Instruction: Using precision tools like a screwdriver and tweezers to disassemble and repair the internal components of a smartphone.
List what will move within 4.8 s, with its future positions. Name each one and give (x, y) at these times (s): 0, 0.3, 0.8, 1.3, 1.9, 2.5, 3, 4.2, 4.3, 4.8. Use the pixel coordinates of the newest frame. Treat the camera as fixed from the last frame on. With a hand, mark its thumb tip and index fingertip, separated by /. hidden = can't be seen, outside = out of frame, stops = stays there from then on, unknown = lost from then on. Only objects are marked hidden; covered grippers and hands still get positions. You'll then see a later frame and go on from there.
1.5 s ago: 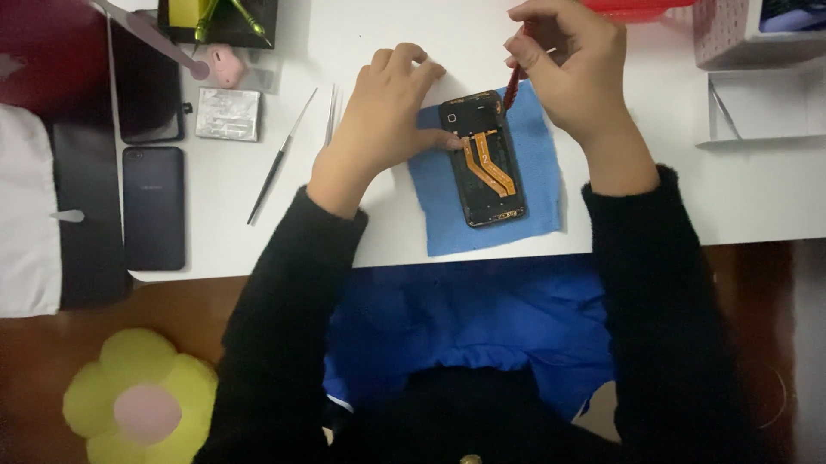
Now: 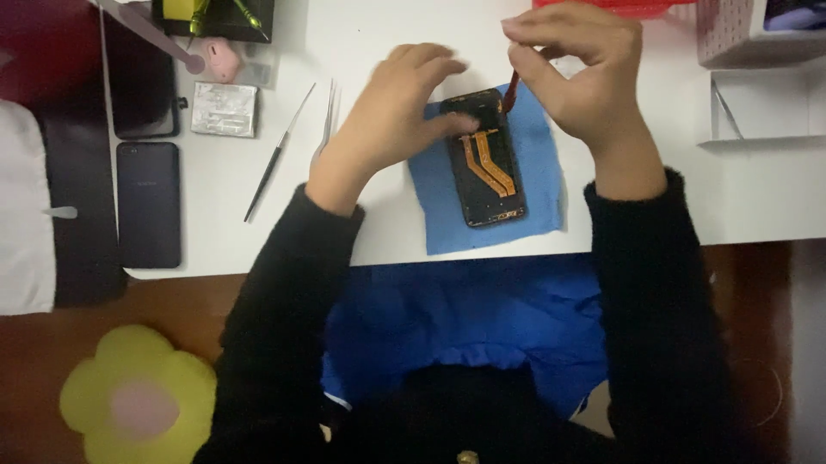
red precision screwdriver: (516, 77) (513, 85) (507, 97) (520, 91) (515, 96) (513, 98) (518, 91) stops
left hand: (475, 125)/(465, 66) (516, 106)/(525, 95) (547, 119)/(510, 93) (524, 104)/(525, 102) (547, 116)/(504, 99) (544, 121)/(537, 79) (548, 118)/(527, 83) (537, 115)/(499, 92) (536, 102)/(514, 81) (505, 111)/(527, 99)
right hand: (511, 42)/(505, 29) (495, 82)/(492, 71) (501, 76)/(508, 70) (513, 59)/(517, 54) (505, 71)/(510, 63) (508, 72)/(511, 59) (508, 65)/(514, 58) (515, 57)/(518, 46) stops

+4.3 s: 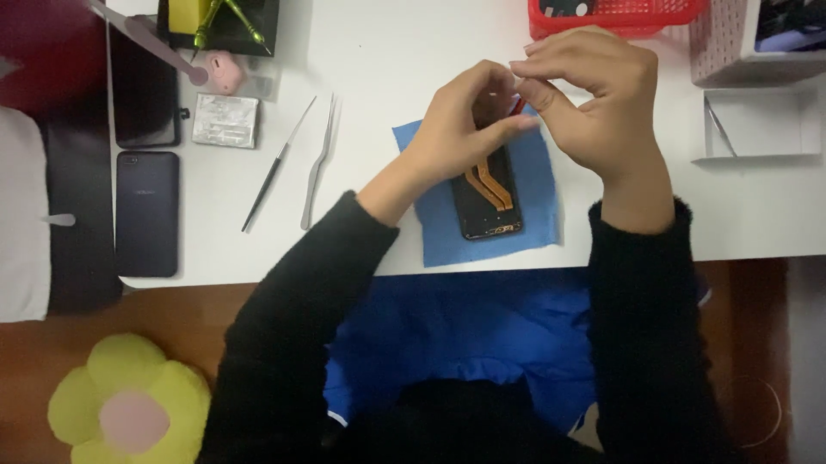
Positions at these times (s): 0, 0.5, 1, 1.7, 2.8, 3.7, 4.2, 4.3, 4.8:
red precision screwdriver: (521, 104) (519, 108) (513, 109) (512, 112) (565, 107) (574, 124) (561, 126) stops
left hand: (532, 120)/(511, 99) (502, 128)/(524, 117) (529, 136)/(497, 118) (525, 130)/(499, 123) (500, 137)/(494, 138) (469, 140)/(489, 138) (471, 130)/(487, 125) (479, 124)/(486, 124) (483, 133)/(483, 131)
right hand: (512, 77)/(515, 65) (512, 73)/(512, 64) (506, 82)/(507, 70) (507, 83)/(506, 72) (571, 80)/(580, 68) (581, 81)/(583, 81) (559, 89)/(563, 86) stops

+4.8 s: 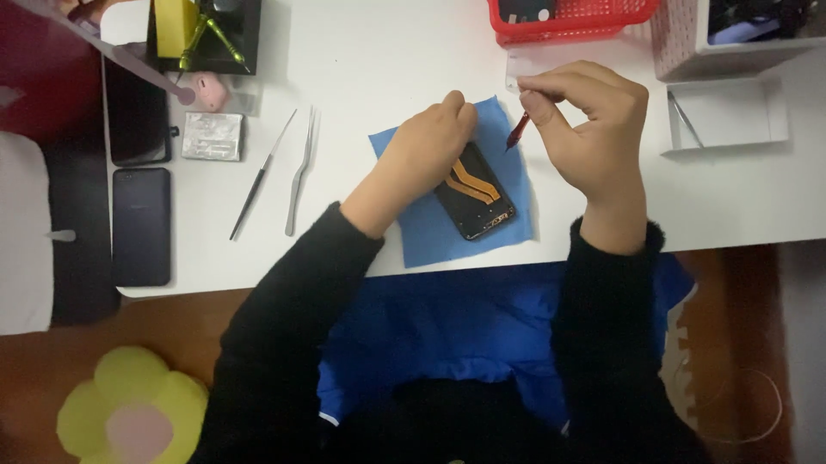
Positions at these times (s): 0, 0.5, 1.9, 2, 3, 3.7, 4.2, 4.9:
red precision screwdriver: (524, 121) (521, 121) (521, 122) (520, 123) (527, 119) (530, 120) (546, 123) (536, 105)
left hand: (460, 135)/(460, 133) (464, 133)/(460, 130) (455, 130)/(460, 133) (456, 130)/(461, 131) (446, 109)/(450, 104) (464, 99)/(456, 103) (512, 76)/(508, 77) (457, 108)/(451, 111)
right hand: (522, 88)/(520, 84) (521, 89)/(519, 80) (517, 89)/(518, 83) (521, 89)/(518, 82) (522, 88)/(523, 78) (527, 91)/(527, 79) (548, 95)/(549, 87) (536, 97)/(549, 69)

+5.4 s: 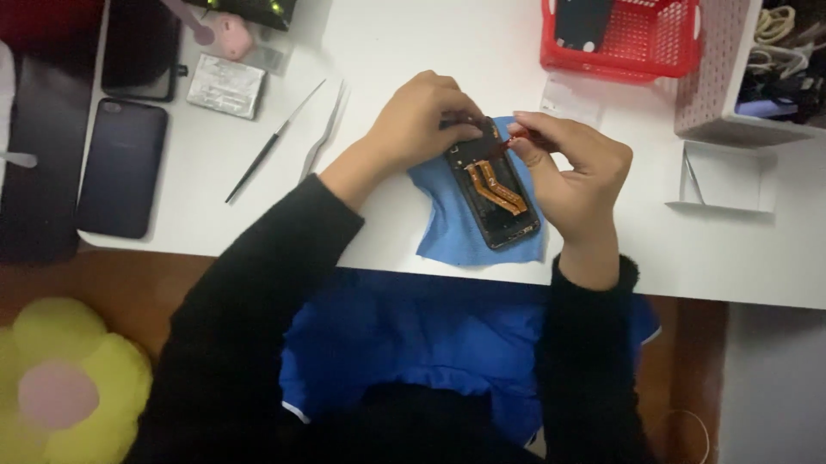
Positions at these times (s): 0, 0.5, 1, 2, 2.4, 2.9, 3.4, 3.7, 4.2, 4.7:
left hand: (480, 131)/(482, 123) (481, 128)/(482, 118) (480, 131)/(478, 117) (481, 130)/(476, 118) (493, 123)/(520, 95) (507, 159)/(478, 140) (507, 157)/(488, 141) (493, 158)/(501, 134) (507, 155)/(489, 138) (500, 168)/(505, 124)
right hand: (510, 136)/(521, 115) (514, 133)/(523, 114) (510, 134)/(520, 117) (516, 135)/(525, 120) (515, 137)/(512, 101) (513, 138)/(498, 103) (513, 137)/(502, 99) stops

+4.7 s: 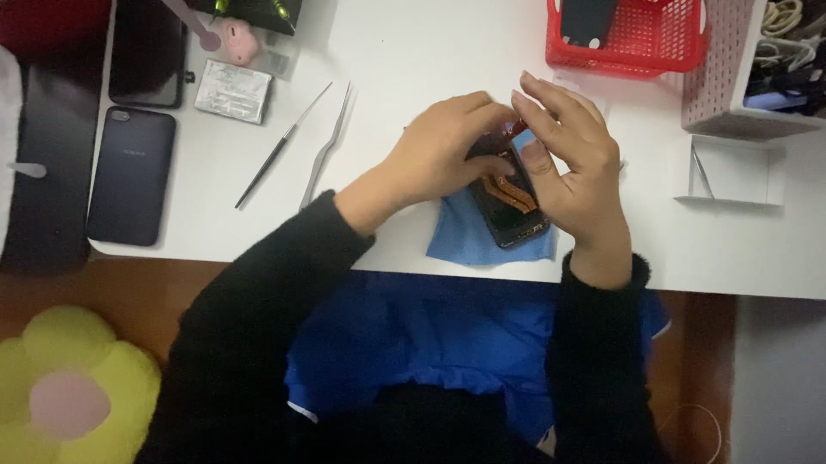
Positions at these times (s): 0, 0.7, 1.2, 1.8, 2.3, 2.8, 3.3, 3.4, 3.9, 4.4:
red precision screwdriver: (515, 129) (514, 130) (515, 128) (515, 127) (514, 126) (512, 128) (512, 128) (510, 130) (535, 135) (548, 133)
left hand: (508, 168)/(513, 125) (512, 154)/(496, 137) (499, 167)/(517, 129) (497, 156)/(496, 143) (517, 151)/(493, 132) (495, 159)/(517, 131) (491, 152)/(505, 145) (506, 161)/(498, 140) (486, 153)/(493, 139) (486, 149)/(481, 146)
right hand: (527, 138)/(515, 99) (525, 137)/(513, 98) (524, 142)/(512, 98) (521, 140)/(519, 92) (519, 142)/(518, 94) (520, 143)/(514, 95) (515, 146)/(510, 100) (516, 146)/(509, 101) (546, 121)/(564, 100) (561, 117)/(576, 95)

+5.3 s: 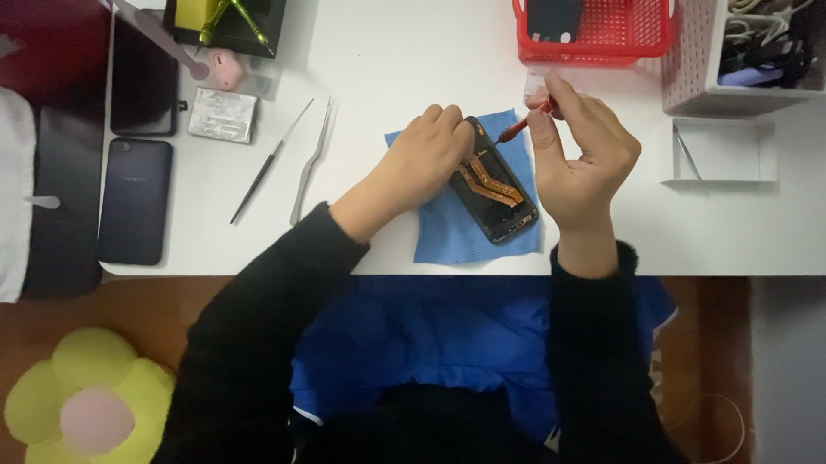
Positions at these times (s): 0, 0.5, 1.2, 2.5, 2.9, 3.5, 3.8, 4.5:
red precision screwdriver: (523, 125) (535, 119) (580, 105) (595, 105) (501, 132) (482, 138) stops
opened smartphone with orange flex cables: (487, 182) (489, 181) (489, 181) (504, 176) (493, 174) stops
left hand: (469, 149)/(459, 148) (476, 147)/(458, 144) (465, 152)/(458, 147) (479, 110)/(481, 104) (448, 149)/(458, 134) stops
right hand: (536, 104)/(544, 82) (551, 99)/(572, 73) (603, 88)/(634, 60) (611, 91)/(639, 63) (507, 120)/(519, 95) (490, 126)/(500, 98) stops

